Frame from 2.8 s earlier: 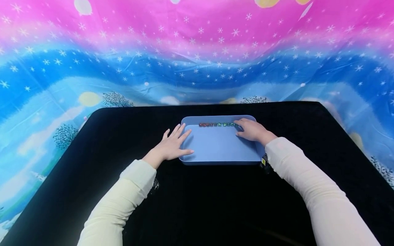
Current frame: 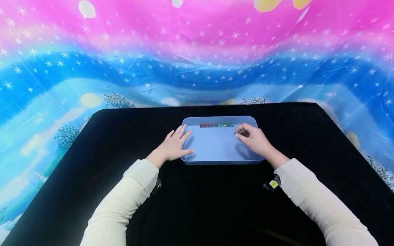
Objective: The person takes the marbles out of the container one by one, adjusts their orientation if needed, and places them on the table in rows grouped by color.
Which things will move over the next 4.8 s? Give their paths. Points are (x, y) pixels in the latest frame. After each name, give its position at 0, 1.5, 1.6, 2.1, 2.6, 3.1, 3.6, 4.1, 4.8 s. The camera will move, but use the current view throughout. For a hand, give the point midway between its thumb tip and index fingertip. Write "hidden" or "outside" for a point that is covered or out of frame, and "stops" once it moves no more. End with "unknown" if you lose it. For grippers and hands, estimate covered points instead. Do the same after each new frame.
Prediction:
green glass marble: (236, 133) (196, 180) (194, 181) (193, 184) stops
right hand: (238, 134) (197, 181) (195, 182) (195, 186) (195, 189) (194, 188) (195, 182) (201, 164) (220, 127)

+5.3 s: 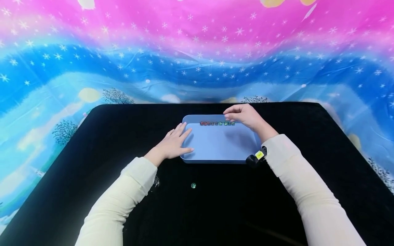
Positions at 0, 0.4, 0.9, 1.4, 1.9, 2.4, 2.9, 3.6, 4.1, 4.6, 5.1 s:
green glass marble: (233, 124) (233, 124) (233, 124) (233, 124) (233, 124) (233, 124) (235, 124) (235, 125) (232, 119) (229, 122) (225, 132)
right hand: (227, 115) (230, 114) (233, 120) (234, 122) (235, 123) (236, 123) (238, 124) (237, 126) (234, 119) (231, 121) (226, 131)

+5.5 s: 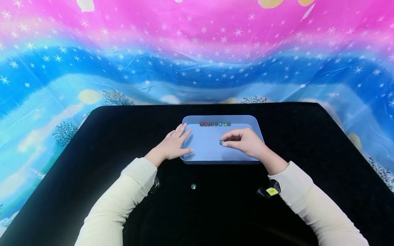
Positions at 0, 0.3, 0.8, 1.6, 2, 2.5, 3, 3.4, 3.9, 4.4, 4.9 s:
green glass marble: (222, 142) (220, 152) (215, 167) (209, 183) (210, 184) (209, 186) stops
right hand: (224, 142) (222, 153) (217, 167) (210, 184) (210, 186) (210, 189) (210, 190) (210, 190) (210, 190) (210, 187) (212, 179)

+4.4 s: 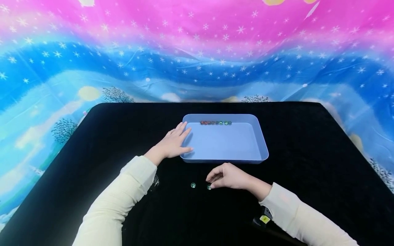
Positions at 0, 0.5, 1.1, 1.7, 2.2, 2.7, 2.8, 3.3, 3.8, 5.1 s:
right hand: (210, 186) (212, 179) (217, 164) (226, 141) (226, 130) (228, 122) (229, 122) (231, 117) (231, 114) (230, 121)

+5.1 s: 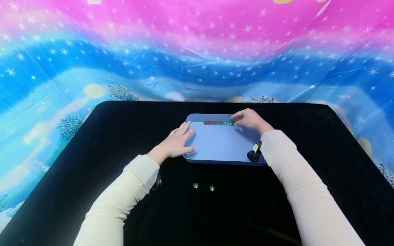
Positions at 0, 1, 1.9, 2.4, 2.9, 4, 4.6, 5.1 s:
green glass marble: (234, 124) (234, 124) (236, 125) (237, 126) (237, 123) (232, 128) (228, 141) (225, 152)
right hand: (235, 121) (236, 123) (239, 126) (239, 127) (239, 123) (234, 129) (231, 142) (228, 153)

